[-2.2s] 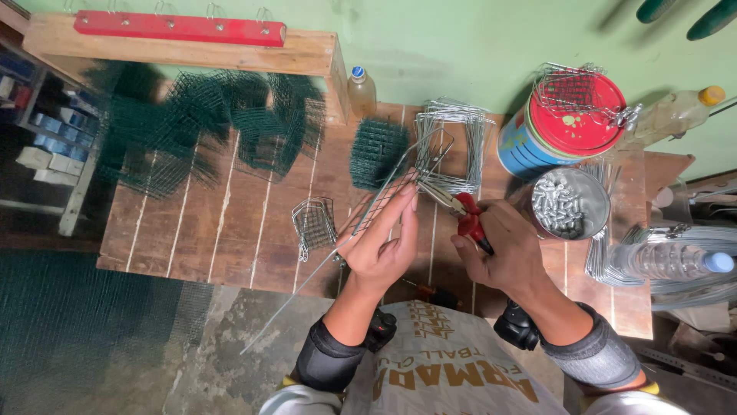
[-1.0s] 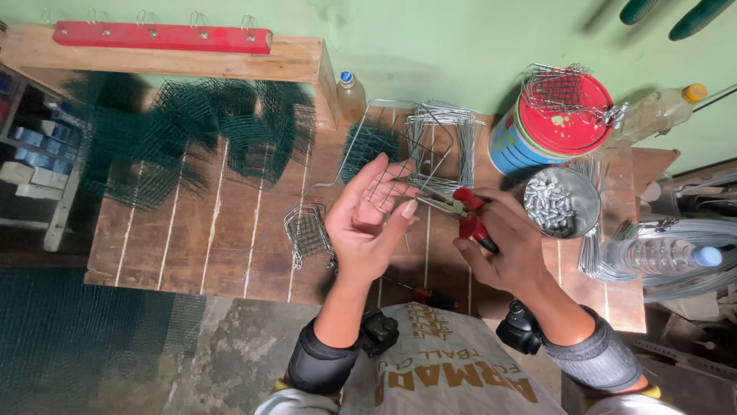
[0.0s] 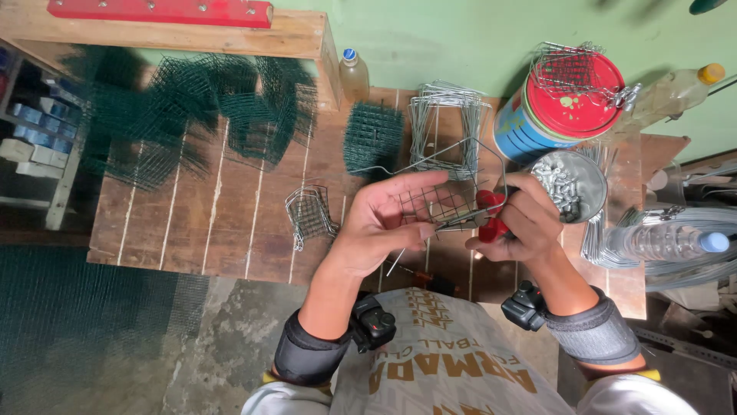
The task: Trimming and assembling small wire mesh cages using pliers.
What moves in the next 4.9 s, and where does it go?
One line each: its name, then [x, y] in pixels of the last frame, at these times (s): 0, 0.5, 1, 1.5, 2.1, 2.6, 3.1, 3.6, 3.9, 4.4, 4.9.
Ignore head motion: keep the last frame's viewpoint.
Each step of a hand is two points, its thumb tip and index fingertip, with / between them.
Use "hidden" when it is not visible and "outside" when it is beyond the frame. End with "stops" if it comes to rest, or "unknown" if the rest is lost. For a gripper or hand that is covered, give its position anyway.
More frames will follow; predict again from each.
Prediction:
red-handled needle-nose pliers: [481, 217] [494, 204] [615, 199] [569, 190] [561, 197] [568, 200] [528, 225] [558, 208] [549, 204] [559, 223] [526, 200]
wire mesh panel with bent wire frame: [439, 202] [448, 168] [486, 204] [510, 242] [506, 246] [507, 242] [502, 250] [522, 247] [517, 244] [491, 212] [489, 235]
left hand: [430, 233]/[444, 174] [438, 205]/[442, 155] [467, 235]/[462, 162] [484, 256]/[507, 200] [508, 214]/[502, 219] [513, 211]/[514, 211] [507, 224]/[506, 217] [528, 218]/[515, 226] [526, 215]/[514, 223] [489, 189]/[489, 186] [502, 217]/[498, 213]
right hand: [459, 233]/[494, 204] [480, 222]/[502, 210] [562, 219]/[585, 234] [523, 223]/[539, 215] [519, 227]/[534, 218] [517, 229]/[532, 217] [523, 242]/[534, 238] [534, 232]/[539, 224] [530, 227]/[545, 219] [549, 248]/[562, 234] [496, 239]/[511, 219]

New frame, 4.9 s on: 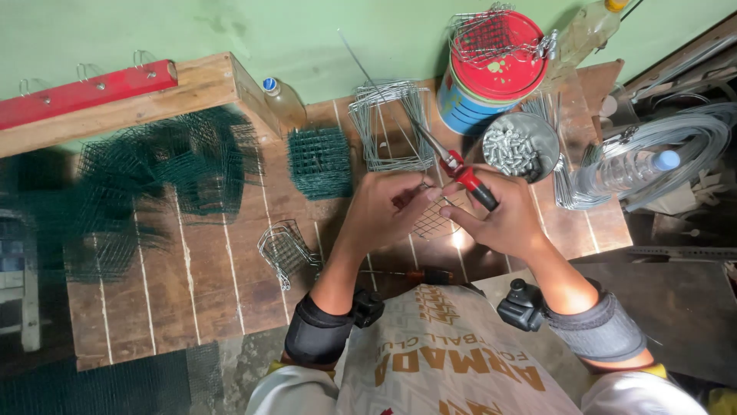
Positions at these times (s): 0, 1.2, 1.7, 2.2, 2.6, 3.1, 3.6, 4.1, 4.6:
red-handled needle-nose pliers: [456, 167] [507, 112] [464, 159] [452, 171] [458, 173] [466, 169] [471, 177] [474, 188] [473, 178]
wire mesh panel with bent wire frame: [433, 212] [429, 136] [368, 121] [368, 132] [391, 154] [380, 143] [388, 153] [408, 155] [399, 151]
left hand: [435, 192]/[432, 189] [449, 183]/[433, 147] [398, 156]/[358, 122] [397, 159]/[365, 135] [398, 157]/[382, 152] [399, 180]/[376, 138] [405, 196]/[387, 147] [415, 210]/[411, 160] [420, 195]/[395, 154]
right hand: [442, 213]/[449, 190] [460, 146]/[487, 165] [465, 180]/[453, 167] [457, 189]/[460, 199] [462, 192]/[470, 195] [460, 193]/[472, 184] [455, 206]/[482, 181] [463, 198]/[487, 182] [463, 194]/[483, 183]

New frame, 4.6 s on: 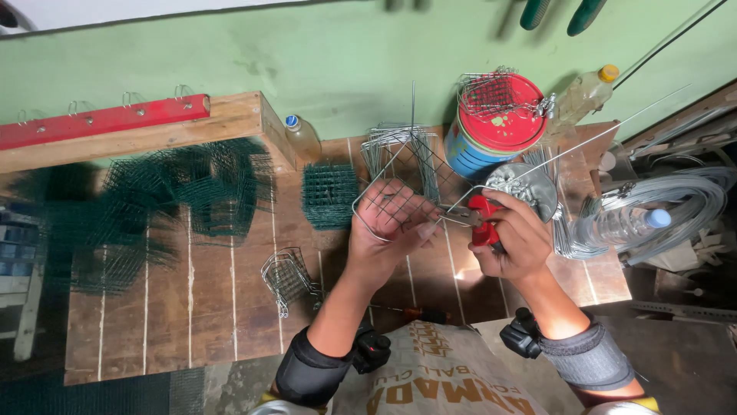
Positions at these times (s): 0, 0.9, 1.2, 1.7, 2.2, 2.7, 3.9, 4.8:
red-handled needle-nose pliers: [477, 218] [473, 216] [472, 215] [472, 215] [474, 225] [483, 226] [431, 232] [437, 202]
wire mesh panel with bent wire frame: [410, 188] [401, 188] [392, 191] [391, 190] [393, 191] [399, 190] [348, 197] [345, 150]
left hand: [427, 229]/[406, 191] [417, 224]/[392, 192] [413, 218]/[384, 192] [415, 214]/[386, 192] [416, 214]/[394, 197] [427, 219]/[400, 199] [364, 217]/[347, 197] [363, 198]/[308, 152]
right hand: [468, 231]/[486, 223] [463, 237]/[480, 224] [467, 230]/[488, 235] [473, 231]/[493, 234] [468, 244]/[487, 239] [480, 249]/[494, 243] [436, 251]/[450, 255] [432, 224]/[440, 215]

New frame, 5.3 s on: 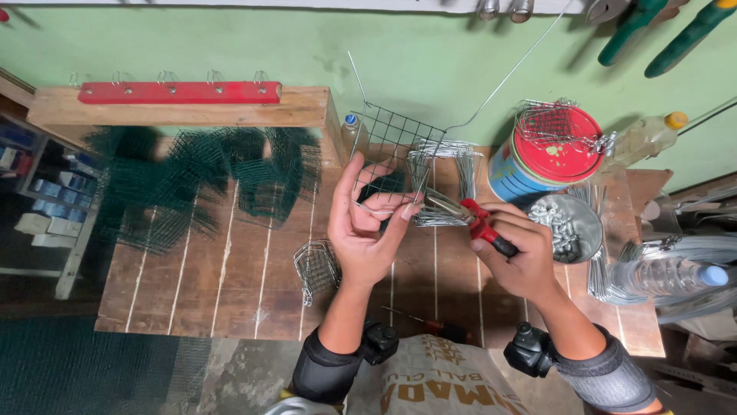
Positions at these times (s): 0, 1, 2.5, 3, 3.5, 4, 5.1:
red-handled needle-nose pliers: [476, 220] [528, 157] [529, 191] [527, 193] [532, 234] [522, 245] [503, 249]
wire mesh panel with bent wire frame: [394, 156] [434, 192] [439, 189] [446, 188] [441, 171] stops
left hand: [406, 207]/[358, 156] [397, 202]/[390, 188] [418, 199]/[393, 172] [444, 219]/[439, 200] [448, 224]/[443, 182] [448, 222]/[442, 183] [444, 224]/[432, 180]
right hand: [471, 243]/[481, 235] [480, 197]/[508, 213] [496, 221]/[501, 235] [483, 221]/[504, 240] [522, 248]/[517, 251] [526, 271]/[537, 261] [513, 268]/[517, 261]

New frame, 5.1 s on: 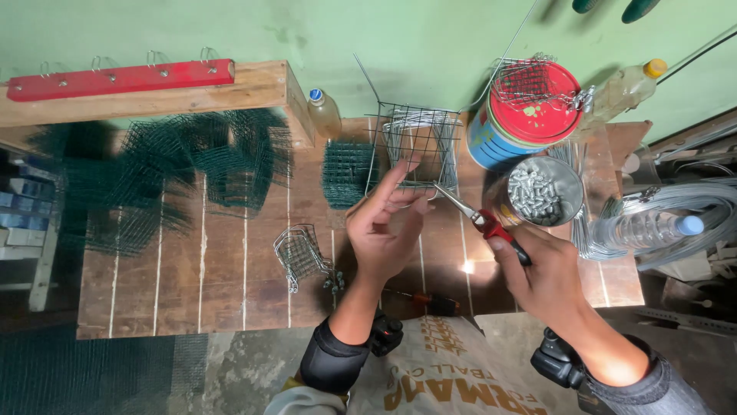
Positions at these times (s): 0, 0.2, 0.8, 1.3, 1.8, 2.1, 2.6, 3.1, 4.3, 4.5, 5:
red-handled needle-nose pliers: [484, 221] [486, 221] [493, 219] [493, 229] [491, 232] [493, 234] [488, 234] [487, 235] [488, 246] [489, 250] [487, 252]
wire mesh panel with bent wire frame: [412, 150] [414, 148] [420, 145] [428, 151] [428, 157] [430, 158] [425, 157] [425, 158] [460, 218] [470, 220] [449, 198]
left hand: [420, 203]/[402, 159] [428, 201]/[404, 159] [431, 199]/[412, 156] [433, 200]/[422, 166] [433, 203]/[419, 166] [435, 203]/[423, 165] [430, 202]/[417, 166] [429, 203]/[421, 170] [438, 260]/[443, 188] [439, 267]/[455, 195] [445, 254]/[433, 198]
right hand: [495, 240]/[498, 232] [493, 242]/[496, 233] [492, 245]/[518, 240] [496, 248]/[503, 240] [497, 254]/[498, 245] [498, 254]/[500, 246] [493, 255]/[496, 246] [486, 255]/[492, 244] [490, 253]/[500, 244] [493, 247]/[499, 241] [487, 261]/[494, 253]

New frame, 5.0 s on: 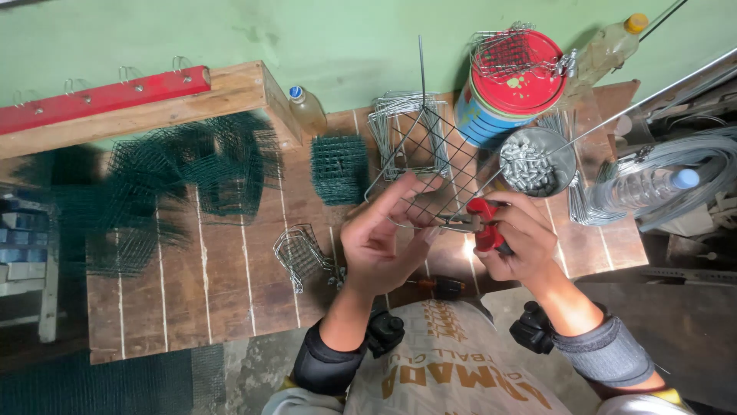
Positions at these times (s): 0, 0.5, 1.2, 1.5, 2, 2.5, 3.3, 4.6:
red-handled needle-nose pliers: [478, 224] [466, 233] [446, 234] [459, 220] [473, 203] [463, 194] [474, 183] [467, 152]
wire mesh panel with bent wire frame: [430, 173] [404, 178] [391, 178] [408, 161] [423, 142] [403, 139] [394, 133] [364, 145]
left hand: [433, 230]/[412, 174] [411, 232]/[385, 187] [389, 229]/[368, 185] [404, 215]/[384, 171] [420, 186]/[406, 151] [405, 184]/[381, 153] [412, 181]/[370, 141] [376, 193]/[344, 149]
right hand: [478, 232]/[485, 224] [462, 245]/[480, 241] [446, 249]/[459, 246] [457, 239]/[474, 235] [475, 223]/[488, 214] [469, 212]/[478, 199] [481, 209]/[493, 193] [478, 168]/[476, 177]

